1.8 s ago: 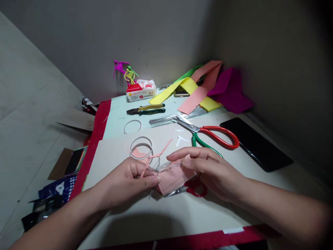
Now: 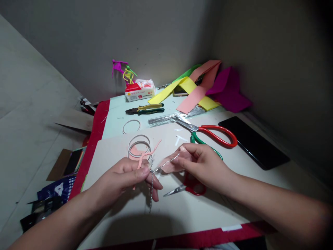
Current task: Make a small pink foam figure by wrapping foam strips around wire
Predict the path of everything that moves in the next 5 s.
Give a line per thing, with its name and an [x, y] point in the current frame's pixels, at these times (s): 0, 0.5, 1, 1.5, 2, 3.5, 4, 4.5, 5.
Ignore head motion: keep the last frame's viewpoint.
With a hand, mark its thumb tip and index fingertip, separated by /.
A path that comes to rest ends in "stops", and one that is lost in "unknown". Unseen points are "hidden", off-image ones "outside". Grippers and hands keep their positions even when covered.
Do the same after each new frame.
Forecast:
twisted wire figure with pink arms: [150, 167] [153, 168] [152, 167] [152, 167] [155, 168] [150, 167] [154, 170] [158, 176] [159, 176]
pink foam strip with taped edge: [172, 165] [170, 172] [170, 175] [172, 178] [171, 175] [169, 174] [169, 181] [173, 186] [170, 189]
left hand: [151, 167]/[161, 188] [153, 168]/[163, 191] [154, 168]/[161, 195] [154, 166]/[163, 191] [158, 170]/[149, 196] [156, 170]/[171, 173] [160, 174]/[167, 190] [159, 171]/[146, 193] [162, 172]/[153, 195]
right hand: [172, 160]/[178, 165] [173, 164]/[162, 165] [172, 166]/[159, 168] [173, 166]/[161, 169] [174, 160]/[167, 172] [178, 159]/[177, 172] [173, 170]/[171, 170] [171, 179]/[166, 179] [178, 182]/[164, 182]

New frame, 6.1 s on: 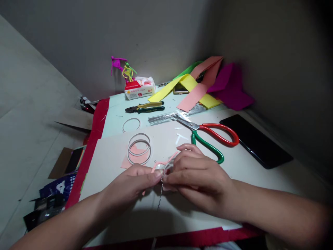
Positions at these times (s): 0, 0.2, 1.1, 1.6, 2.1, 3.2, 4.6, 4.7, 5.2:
twisted wire figure with pink arms: [162, 175] [162, 175] [160, 175] [156, 173] [154, 170] [152, 165] [162, 176] [162, 175] [163, 180]
pink foam strip with taped edge: [171, 189] [170, 191] [166, 199] [164, 191] [171, 185] [179, 172] [185, 184] [185, 187] [186, 181]
left hand: [166, 171]/[159, 194] [164, 171]/[155, 193] [166, 175]/[172, 200] [162, 174]/[162, 191] [162, 169]/[171, 177] [160, 169]/[168, 178] [175, 200]/[180, 206] [175, 198]/[179, 206] [178, 191]/[177, 203]
right hand: [175, 183]/[167, 186] [176, 185]/[166, 185] [174, 201]/[164, 190] [170, 191]/[162, 184] [176, 169]/[169, 160] [188, 148]/[175, 140] [175, 191]/[171, 183] [174, 195]/[174, 188] [173, 181]/[174, 183]

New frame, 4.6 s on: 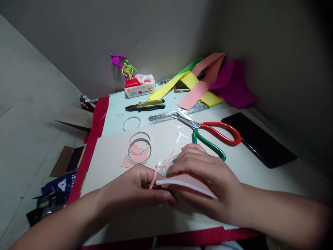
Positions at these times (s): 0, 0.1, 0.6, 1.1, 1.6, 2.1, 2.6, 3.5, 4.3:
twisted wire figure with pink arms: [162, 175] [163, 174] [164, 180] [164, 187] [168, 176] [172, 179] [176, 197] [180, 198] [177, 194]
pink foam strip with taped edge: [186, 184] [187, 187] [187, 180] [186, 211] [189, 167] [189, 162] [185, 180] [183, 177] [182, 175]
left hand: [176, 200]/[181, 205] [176, 198]/[180, 206] [179, 191]/[178, 203] [184, 215]/[169, 214] [178, 182]/[180, 196] [180, 186]/[178, 197] [181, 204]/[181, 210] [178, 196]/[180, 203] [167, 178]/[176, 179]
right hand: [176, 190]/[172, 183] [175, 195]/[175, 187] [174, 181]/[175, 182] [173, 195]/[170, 199] [178, 168]/[180, 172] [178, 172]/[176, 170] [181, 187]/[176, 181] [174, 189]/[179, 185] [174, 184]/[175, 178]

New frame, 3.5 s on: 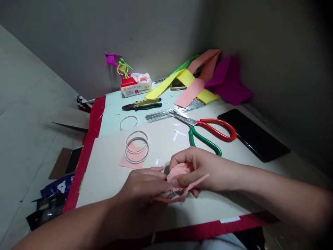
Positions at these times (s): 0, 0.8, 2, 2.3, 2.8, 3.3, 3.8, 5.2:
twisted wire figure with pink arms: [176, 194] [174, 191] [167, 182] [170, 183] [146, 153] stops
pink foam strip with taped edge: [179, 174] [178, 172] [162, 150] [161, 150] [166, 156] [163, 161] [164, 159] [166, 157]
left hand: [174, 193]/[177, 200] [163, 176]/[173, 176] [149, 170]/[164, 173] [152, 172]/[165, 184] [150, 160]/[152, 161] [146, 158]/[149, 157] [146, 159]/[144, 161] [151, 157]/[150, 155]
right hand: [170, 185]/[175, 181] [170, 181]/[172, 175] [179, 148]/[176, 137] [178, 148]/[175, 137] [182, 149]/[172, 144] [177, 159]/[180, 157] [180, 161]/[185, 158] [186, 145]/[177, 145]

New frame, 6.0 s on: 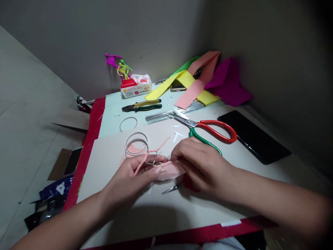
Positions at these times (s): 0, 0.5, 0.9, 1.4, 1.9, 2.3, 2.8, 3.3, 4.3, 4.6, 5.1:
twisted wire figure with pink arms: [152, 162] [156, 170] [156, 168] [147, 163] [146, 160] [151, 165] [159, 168] [161, 171] [168, 185] [170, 186] [172, 205]
pink foam strip with taped edge: [170, 170] [167, 179] [168, 183] [166, 176] [163, 175] [163, 183] [175, 175] [174, 166] [176, 172] [180, 170] [181, 183]
left hand: [164, 167]/[167, 163] [171, 175]/[177, 182] [170, 174]/[175, 184] [161, 167]/[161, 179] [158, 163]/[159, 173] [164, 168]/[161, 182] [173, 183]/[176, 191] [170, 177]/[171, 188] [160, 174]/[169, 166] [161, 174]/[171, 172] [167, 189]/[179, 194]
right hand: [183, 162]/[177, 167] [173, 172]/[172, 177] [171, 171]/[173, 178] [178, 153]/[181, 162] [184, 163]/[163, 159] [173, 177]/[164, 174] [179, 169]/[171, 173] [169, 166]/[170, 172] [169, 179]/[172, 175] [168, 179]/[171, 179] [168, 188]/[172, 182]

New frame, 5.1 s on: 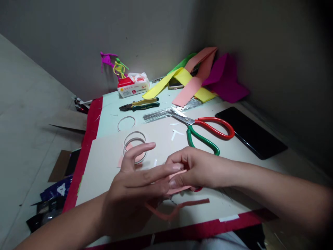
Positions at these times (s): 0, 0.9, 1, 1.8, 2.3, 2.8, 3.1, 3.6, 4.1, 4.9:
twisted wire figure with pink arms: [169, 203] [153, 167] [149, 162] [147, 156] [150, 165] [158, 167] [156, 167] [156, 173] [158, 178] [161, 179]
pink foam strip with taped edge: [178, 181] [167, 170] [165, 168] [162, 167] [168, 167] [170, 163] [173, 163] [172, 170] [171, 173] [170, 176]
left hand: [165, 187]/[176, 191] [154, 169]/[155, 176] [154, 166]/[156, 165] [158, 162]/[161, 157] [167, 179]/[171, 176] [170, 172]/[171, 186] [169, 173]/[171, 183] [169, 180]/[166, 194] [173, 183]/[173, 191] [176, 185]/[168, 170]
right hand: [165, 185]/[169, 180] [170, 161]/[170, 169] [171, 160]/[169, 167] [174, 166]/[165, 163] [180, 155]/[171, 165] [171, 164]/[167, 168] [165, 165]/[167, 173] [164, 172]/[163, 168] [163, 174]/[164, 177] [168, 181]/[169, 179]

